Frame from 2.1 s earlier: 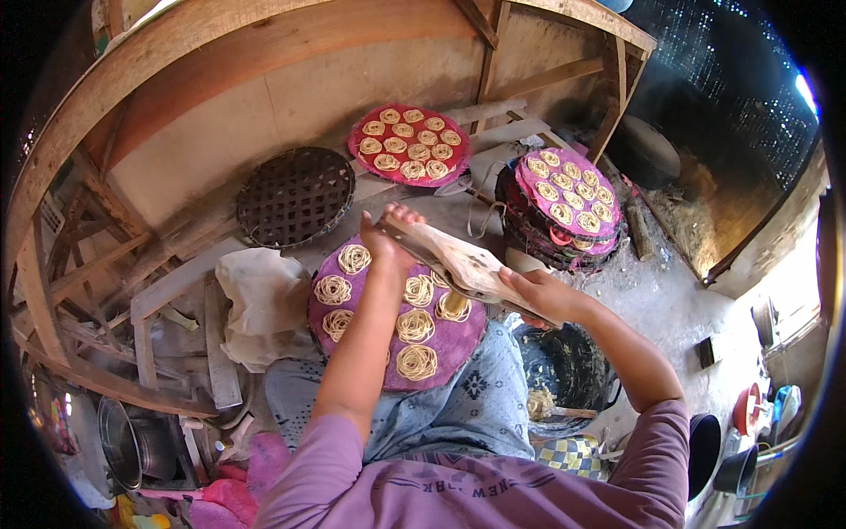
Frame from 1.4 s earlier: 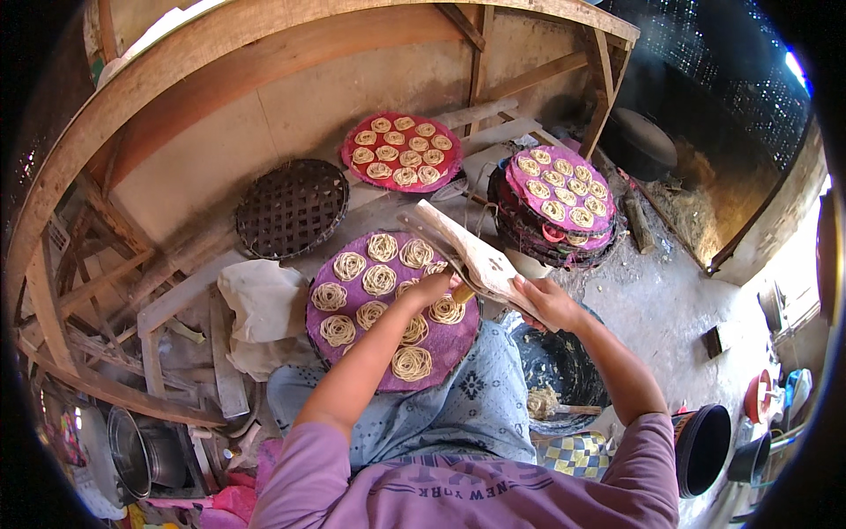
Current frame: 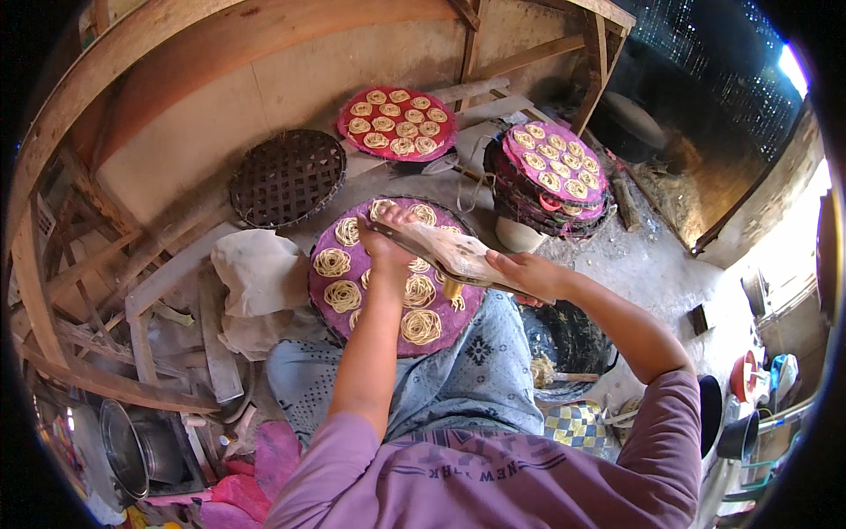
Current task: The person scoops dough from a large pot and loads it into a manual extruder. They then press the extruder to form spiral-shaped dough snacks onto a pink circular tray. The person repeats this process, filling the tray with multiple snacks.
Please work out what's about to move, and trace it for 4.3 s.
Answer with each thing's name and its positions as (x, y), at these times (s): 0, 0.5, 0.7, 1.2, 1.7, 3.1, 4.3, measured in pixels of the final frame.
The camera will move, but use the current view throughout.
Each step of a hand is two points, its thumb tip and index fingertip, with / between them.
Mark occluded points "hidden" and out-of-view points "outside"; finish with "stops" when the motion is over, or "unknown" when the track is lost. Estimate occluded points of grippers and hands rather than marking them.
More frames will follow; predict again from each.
wooden extruder plunger: (456, 250) (457, 251) (468, 261) (482, 246) (486, 240) (563, 285) (563, 291)
brass extruder barrel with wooden handles: (451, 276) (451, 277) (462, 288) (475, 273) (470, 267) (539, 302) (539, 308)
left hand: (356, 211)/(378, 215) (351, 204)/(375, 209) (365, 216)/(386, 223) (433, 223)/(446, 236) (452, 252)/(450, 267) (430, 294)/(444, 284) (464, 326)/(459, 320)
right hand: (491, 254)/(506, 289) (493, 254)/(500, 286) (506, 266)/(515, 300) (522, 258)/(518, 279) (521, 254)/(514, 271) (582, 310)/(550, 335) (581, 316)/(546, 339)

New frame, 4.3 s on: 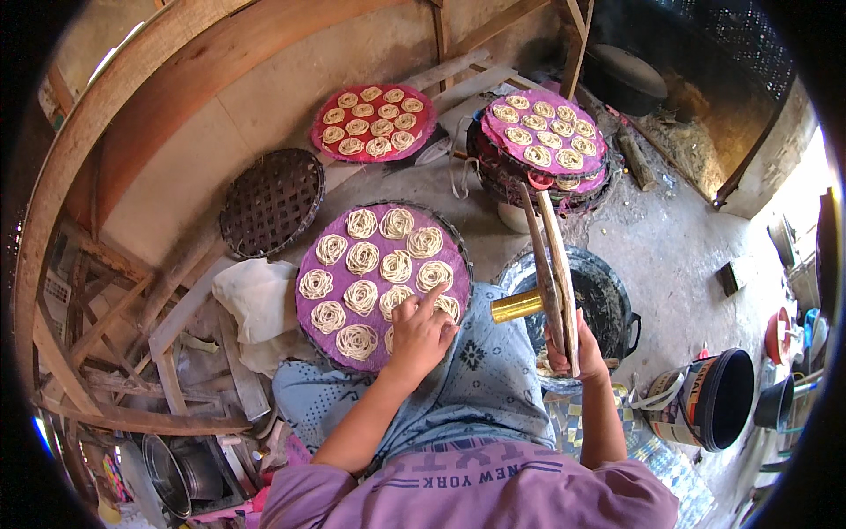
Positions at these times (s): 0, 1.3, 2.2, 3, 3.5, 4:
wooden extruder plunger: (560, 282) (557, 287) (536, 322) (530, 179) (548, 176) (607, 220)
brass extruder barrel with wooden handles: (535, 303) (532, 308) (521, 361) (542, 231) (540, 244) (582, 268)
round pink mesh mat: (284, 467) (284, 467) (284, 467) (332, 473) (313, 481) (182, 463)
left hand: (454, 331)/(448, 326) (450, 332)/(449, 326) (389, 309)/(381, 305) (377, 500)/(375, 505) (313, 507)/(314, 511) (193, 457)/(174, 433)
right hand: (584, 307)/(546, 337) (580, 313)/(542, 342) (547, 343)/(523, 374) (530, 267)/(522, 287) (545, 268)/(522, 301) (599, 270)/(559, 306)

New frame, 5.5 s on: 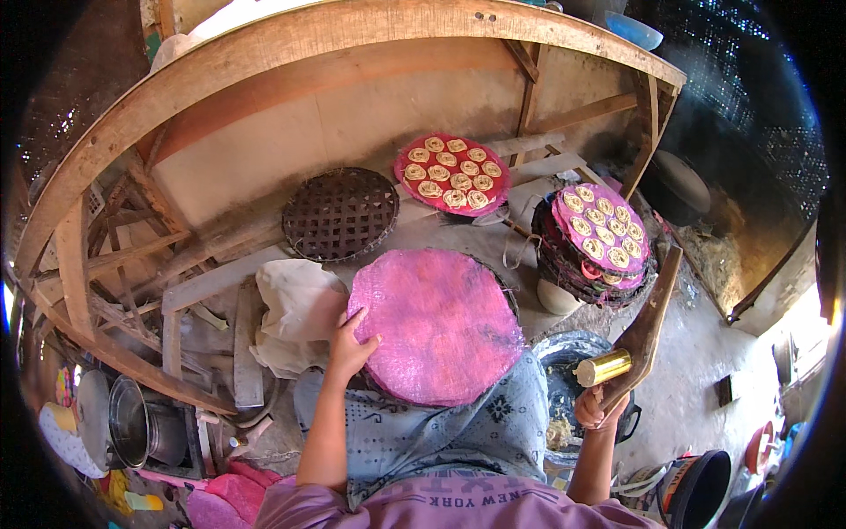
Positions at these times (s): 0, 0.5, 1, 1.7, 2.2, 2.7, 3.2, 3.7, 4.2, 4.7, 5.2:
wooden extruder plunger: (652, 331) (637, 333) (654, 354) (681, 359) (671, 356) (657, 341) (646, 334) (537, 335) (476, 372) (632, 379) (614, 394)
brass extruder barrel with wooden handles: (613, 365) (596, 367) (618, 377) (649, 380) (636, 378) (621, 368) (608, 366) (513, 367) (494, 406) (559, 384) (560, 382)
round pink mesh mat: (435, 325) (438, 326) (465, 325) (563, 219) (451, 274) (434, 326) (434, 330) (439, 307) stops
left hand: (378, 337)/(366, 310) (362, 335)/(370, 312) (412, 287)/(443, 267) (548, 152)/(539, 146) (373, 245)/(371, 248) (360, 306)/(355, 314) (360, 322)/(350, 324) (476, 390)/(465, 349) (504, 419)/(504, 424) (553, 410)/(552, 399) (575, 402)/(587, 370)
right hand: (629, 374)/(596, 390) (618, 374)/(583, 390) (629, 391)/(602, 401) (653, 400)/(628, 402) (645, 396)/(619, 401) (637, 383)/(607, 393) (630, 378)/(596, 391) (570, 357)/(533, 391) (525, 341)/(513, 355) (630, 313)/(633, 301) (638, 409)/(629, 408)

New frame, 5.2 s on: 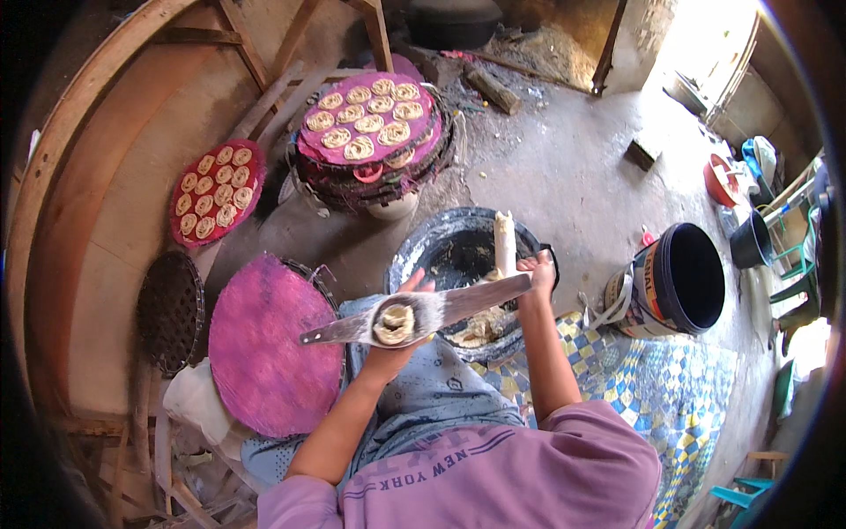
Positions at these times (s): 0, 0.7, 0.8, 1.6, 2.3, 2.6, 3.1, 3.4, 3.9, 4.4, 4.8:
wooden extruder plunger: (506, 254) (389, 188) (387, 188) (371, 196) (361, 197) (372, 202) (364, 205) (360, 204) (357, 207) stops
brass extruder barrel with wooden handles: (399, 320) (383, 252) (388, 254) (395, 273) (389, 272) (403, 274) (400, 278) (397, 280) (395, 285) stops
flat dough spatula: (513, 313) (500, 317) (499, 317) (467, 311) (480, 318) (473, 333) (491, 309) (488, 300) (484, 314) (463, 319) (469, 325)
left hand: (435, 325)/(421, 285) (410, 238)/(393, 218) (412, 240)/(395, 220) (397, 247)/(382, 237) (392, 251)/(375, 239) (402, 255)/(388, 241) (399, 259)/(384, 244) (396, 261)/(383, 245) (393, 265)/(377, 251) stops
right hand: (545, 249)/(534, 255) (510, 329)/(512, 326) (510, 329)/(511, 327) (486, 320)/(481, 318) (497, 322)/(495, 323) (489, 331)/(487, 330) (496, 317)/(499, 322) (499, 310)/(499, 309) (504, 319)/(502, 318) (483, 331)/(481, 329) (492, 331)/(489, 330)

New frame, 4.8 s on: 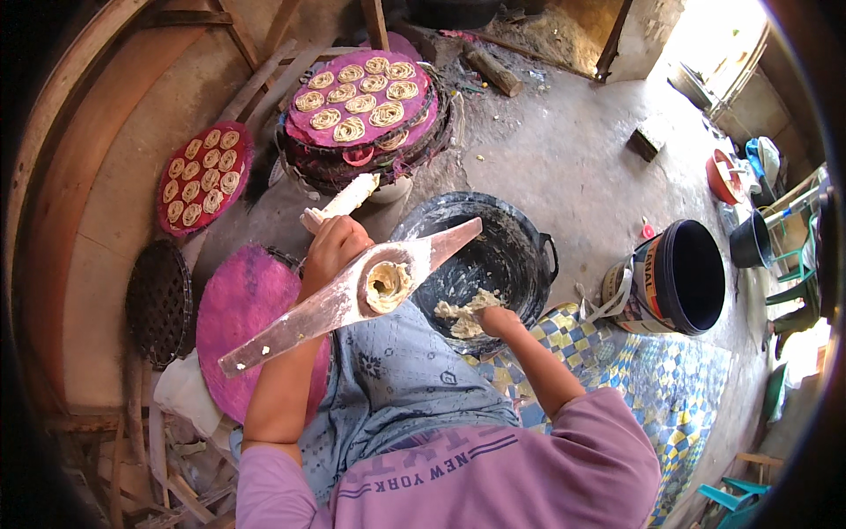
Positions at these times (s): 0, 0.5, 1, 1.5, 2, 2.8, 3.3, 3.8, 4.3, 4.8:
wooden extruder plunger: (342, 201) (349, 203) (347, 204) (348, 199) (358, 200) stops
brass extruder barrel with wooden handles: (386, 284) (400, 278) (400, 279) (404, 276) (415, 275) (409, 281) (414, 280) stops
flat dough spatula: (463, 313) (489, 320) (489, 324) (487, 318) (494, 323) (489, 332) (495, 328) (493, 330) (490, 332) (486, 338)
left hand: (383, 261)/(368, 247) (394, 255)/(381, 248) (396, 256)/(380, 248) (395, 252)/(383, 245) (406, 255)/(396, 245) (399, 260)/(393, 246) (404, 261)/(398, 246) (405, 261)/(399, 247) (401, 257)/(396, 244) (405, 254)/(395, 245)
right hand: (486, 320)/(483, 319) (506, 326)/(507, 325) (506, 333)/(507, 333) (500, 325)/(501, 324) (507, 329)/(503, 324) (508, 335)/(499, 332) (516, 333)/(513, 332) (514, 336)/(505, 333) (513, 337)/(501, 334) (500, 346)/(491, 341)

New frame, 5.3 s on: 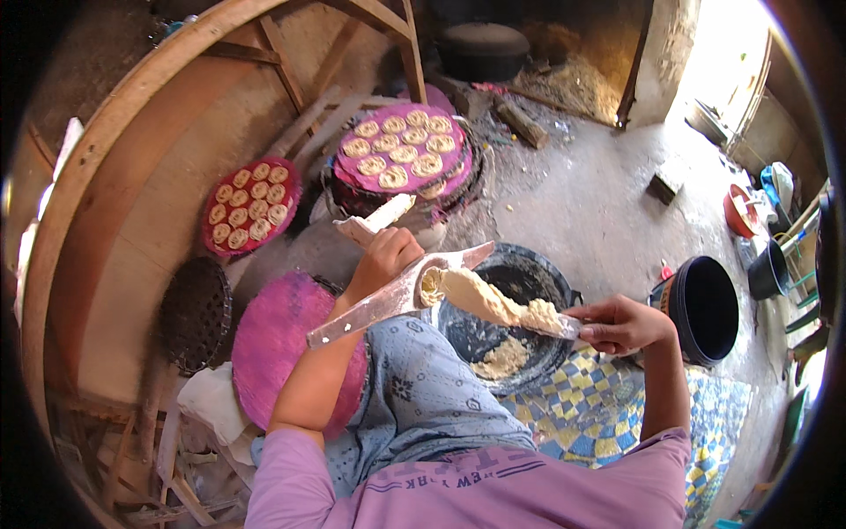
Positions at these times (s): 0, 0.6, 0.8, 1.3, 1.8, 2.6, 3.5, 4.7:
wooden extruder plunger: (377, 218) (201, 315) hidden hidden hidden (185, 489) (383, 361) (283, 312)
brass extruder barrel with wooden handles: (426, 284) (267, 320) (196, 342) (187, 356) (172, 388) (108, 474) (222, 387) (247, 413)
flat dough spatula: (529, 316) (291, 336) (253, 349) (240, 353) (392, 286) hidden (525, 350) (525, 350)
left hand: (419, 264)/(414, 255) (258, 309)/(238, 311) (208, 337)/(192, 343) (191, 350)/(180, 356) (182, 391)/(162, 382) (139, 504)/(138, 498) (246, 380)/(241, 372) (194, 437)/(178, 376)
right hand: (578, 334)/(555, 320) (357, 344)/(308, 323) (333, 352)/(288, 330) (293, 380)/(264, 352) (446, 326)/(432, 307) (422, 329)/(411, 328) (353, 358)/(334, 399) (263, 355)/(304, 412)

